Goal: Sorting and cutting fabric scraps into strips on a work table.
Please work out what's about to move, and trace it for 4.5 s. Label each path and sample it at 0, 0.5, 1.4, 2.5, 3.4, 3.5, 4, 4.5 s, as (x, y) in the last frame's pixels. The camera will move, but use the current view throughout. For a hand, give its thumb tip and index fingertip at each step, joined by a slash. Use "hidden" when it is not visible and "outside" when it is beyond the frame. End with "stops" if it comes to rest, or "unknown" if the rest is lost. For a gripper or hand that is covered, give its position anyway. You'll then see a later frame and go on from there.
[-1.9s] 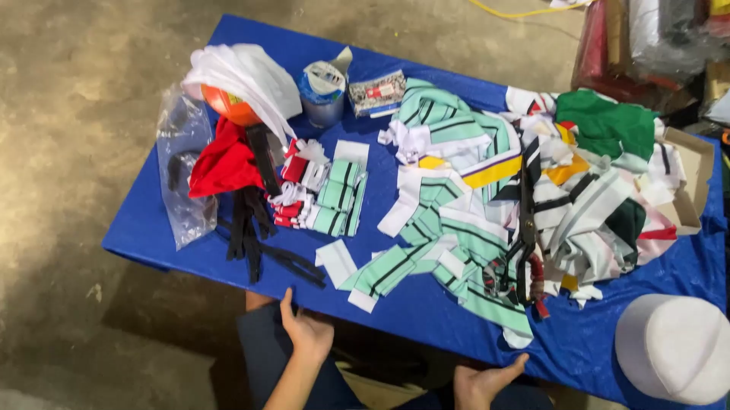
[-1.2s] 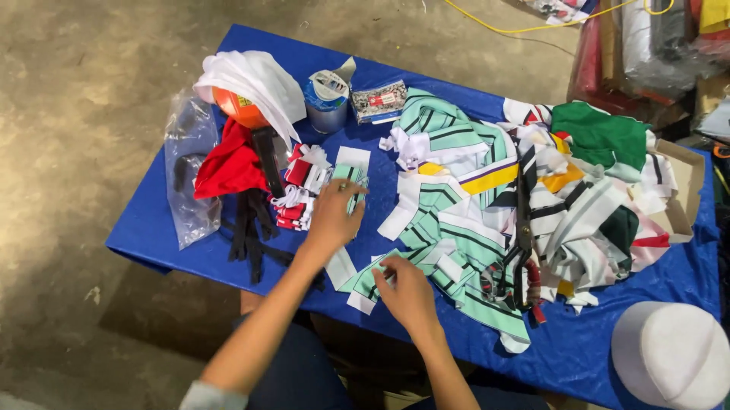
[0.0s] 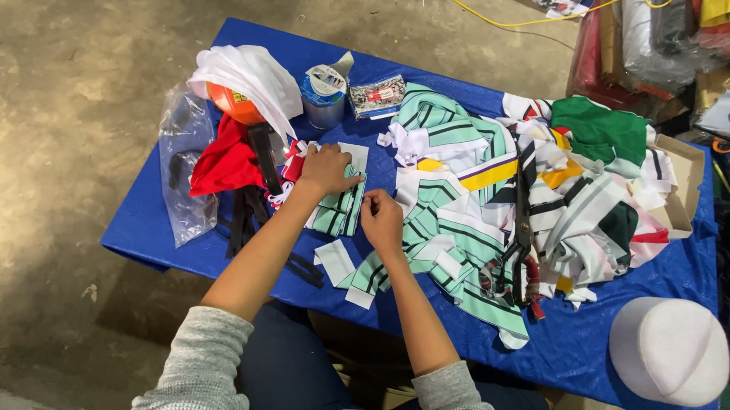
mint green fabric strip with black stripe: (370, 274) (370, 274) (399, 264) (402, 271) (404, 272) (407, 272) (416, 268) (410, 269)
left hand: (360, 179)/(348, 166) (372, 176)/(367, 153) (389, 267)/(389, 253) (394, 256)/(400, 255) (399, 264)/(404, 259) (395, 265)/(396, 257) (410, 269)/(395, 258) (402, 258)/(387, 242)
right hand: (370, 199)/(365, 198) (372, 198)/(368, 198) (402, 264)/(408, 264) (417, 261)/(405, 249) (418, 251)/(409, 260) (425, 251)/(411, 265) (413, 257)/(427, 248) (412, 269)/(410, 249)

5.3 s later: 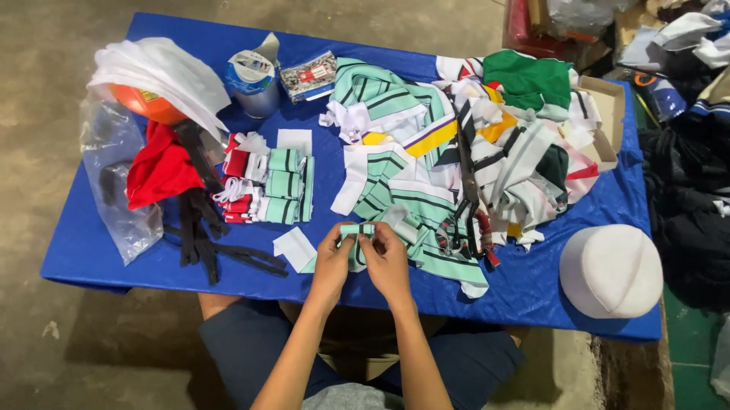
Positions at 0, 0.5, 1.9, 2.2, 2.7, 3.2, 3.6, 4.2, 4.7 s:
left hand: (352, 235)/(361, 225) (348, 233)/(358, 230) (345, 234)/(347, 222) (345, 239)/(343, 203) (347, 226)/(352, 229) (334, 215)/(341, 215) (336, 220)/(344, 224) (349, 224)/(350, 217) (368, 240)/(364, 250)
right hand: (362, 235)/(359, 229) (377, 231)/(367, 231) (374, 239)/(353, 232) (358, 238)/(357, 212) (367, 225)/(364, 225) (355, 251)/(357, 237) (364, 239)/(361, 230) (369, 236)/(378, 216) (379, 232)/(384, 211)

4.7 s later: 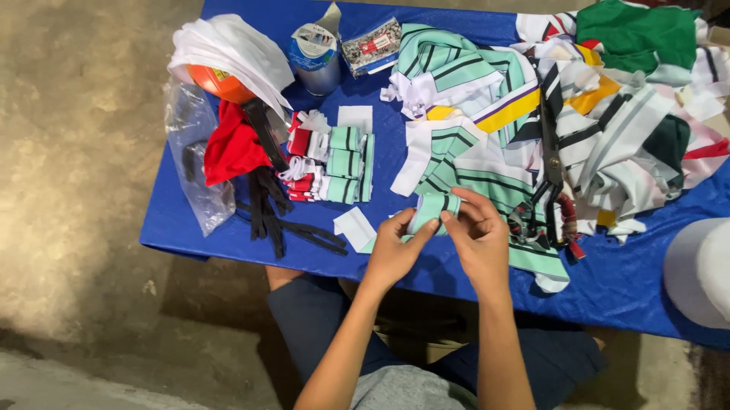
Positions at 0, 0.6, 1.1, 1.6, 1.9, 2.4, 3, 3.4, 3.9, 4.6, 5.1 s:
mint green fabric strip with black stripe: (436, 212) (433, 219) (432, 219) (436, 219) (431, 215) (422, 214) (432, 212) (438, 216) (441, 212) (437, 223) (412, 212)
left hand: (434, 223)/(429, 233) (421, 220)/(424, 229) (423, 217)/(425, 222) (424, 217)/(428, 223) (427, 203)/(435, 197) (415, 211)/(414, 197) (426, 213)/(411, 185) (430, 209)/(433, 210) (439, 221)/(437, 209) (436, 222)/(436, 205) (414, 209)/(413, 188)
right hand: (447, 216)/(453, 193) (441, 218)/(448, 195) (442, 217)/(451, 195) (447, 212)/(456, 191) (449, 214)/(450, 187) (436, 215)/(450, 188) (434, 221)/(438, 211) (449, 215)/(448, 201) (449, 210)/(447, 218) (449, 220)/(442, 216) (430, 214)/(423, 207)

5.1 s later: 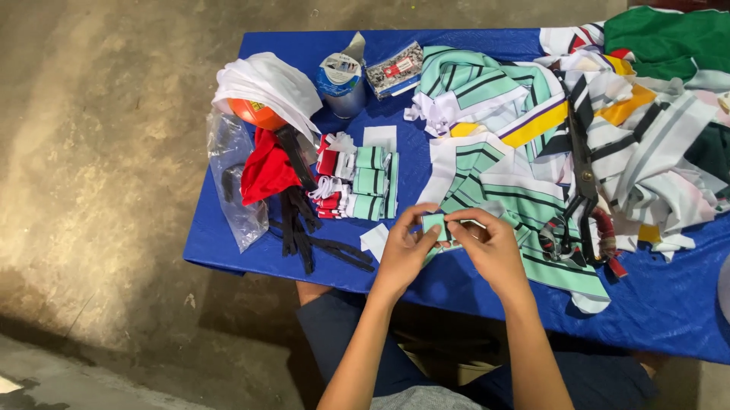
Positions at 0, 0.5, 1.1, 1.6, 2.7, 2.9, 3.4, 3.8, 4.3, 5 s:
mint green fabric strip with black stripe: (437, 229) (370, 163) (366, 160) (371, 163) (378, 148) stops
mint green striped fabric strip with white ends: (376, 243) (376, 243) (376, 243) (376, 243) (477, 234) (478, 233) (477, 234) (475, 235) (487, 243) (471, 262)
left hand: (438, 226)/(438, 206) (383, 204)/(375, 188) (382, 202)/(373, 171) (384, 204)/(376, 180) (444, 230)/(448, 228) (437, 221)/(444, 225) (438, 217)/(447, 222) (444, 224)/(449, 208) (456, 242)/(482, 221) (461, 235)/(454, 230)
right hand: (455, 231)/(447, 224) (383, 149)/(388, 140) (374, 153)/(379, 148) (381, 153)/(391, 150) (500, 238)/(498, 230) (517, 234)/(510, 225) (509, 228)/(510, 222) (498, 232)/(498, 226) (470, 240)/(477, 230) (474, 259)/(471, 242)

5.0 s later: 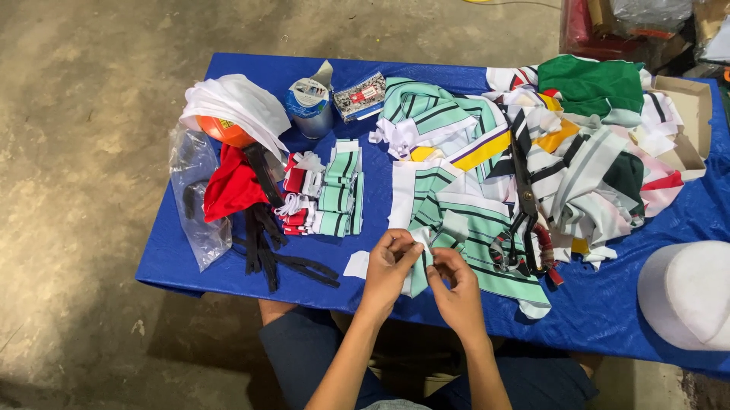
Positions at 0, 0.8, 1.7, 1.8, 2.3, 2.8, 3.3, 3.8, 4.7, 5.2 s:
mint green striped fabric strip with white ends: (422, 257) (429, 251) (438, 250) (437, 253) (424, 237) (413, 229) (425, 258) (427, 263) (455, 257) (454, 253)
left hand: (420, 246)/(414, 241) (430, 246)/(419, 225) (422, 236)/(440, 250) (431, 236)/(439, 242) (411, 222)/(403, 207) (396, 212)/(385, 183) (430, 262)/(433, 230) (427, 268)/(431, 262) (440, 267)/(444, 276) (448, 277)/(447, 280)
right hand: (433, 268)/(430, 253) (434, 258)/(432, 258) (436, 258)/(446, 282) (432, 268)/(439, 288) (422, 270)/(430, 275) (421, 270)/(425, 279) (439, 263)/(435, 247) (443, 273)/(439, 267) (477, 234)/(475, 235) (465, 236)/(469, 232)

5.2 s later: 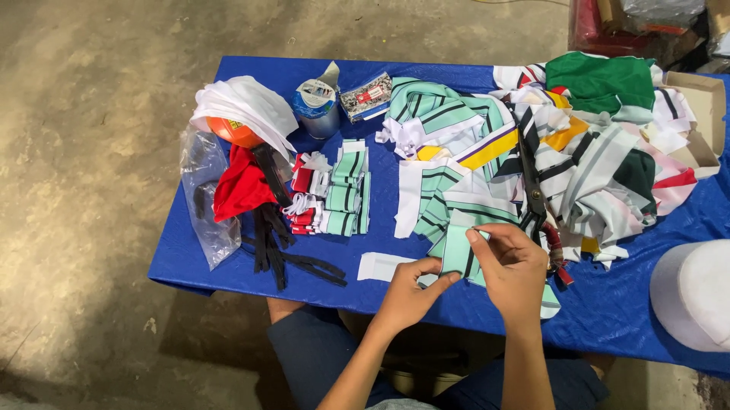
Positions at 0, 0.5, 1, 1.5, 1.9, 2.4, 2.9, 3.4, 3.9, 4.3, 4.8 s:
mint green striped fabric strip with white ends: (461, 252) (463, 249) (435, 254) (440, 264) (448, 261) (449, 258) (446, 260) (453, 257) (455, 247) (429, 249) (427, 254)
left hand: (454, 276)/(454, 279) (454, 275)/(457, 280) (439, 259)/(434, 264) (445, 265)/(450, 253) (439, 260)/(439, 259) (449, 271)/(450, 269) (453, 269)/(459, 259) (456, 276)/(470, 283) (447, 264)/(438, 283) (432, 248)/(416, 234) (438, 257)/(437, 243)
right hand: (471, 234)/(476, 231) (482, 216)/(483, 211) (441, 272)/(440, 256) (448, 269)/(445, 262) (455, 264)/(457, 256) (468, 251)/(463, 246) (453, 256)/(446, 247) (464, 235)/(461, 230) (476, 220)/(474, 211) (436, 266)/(431, 244) (441, 261)/(439, 252)

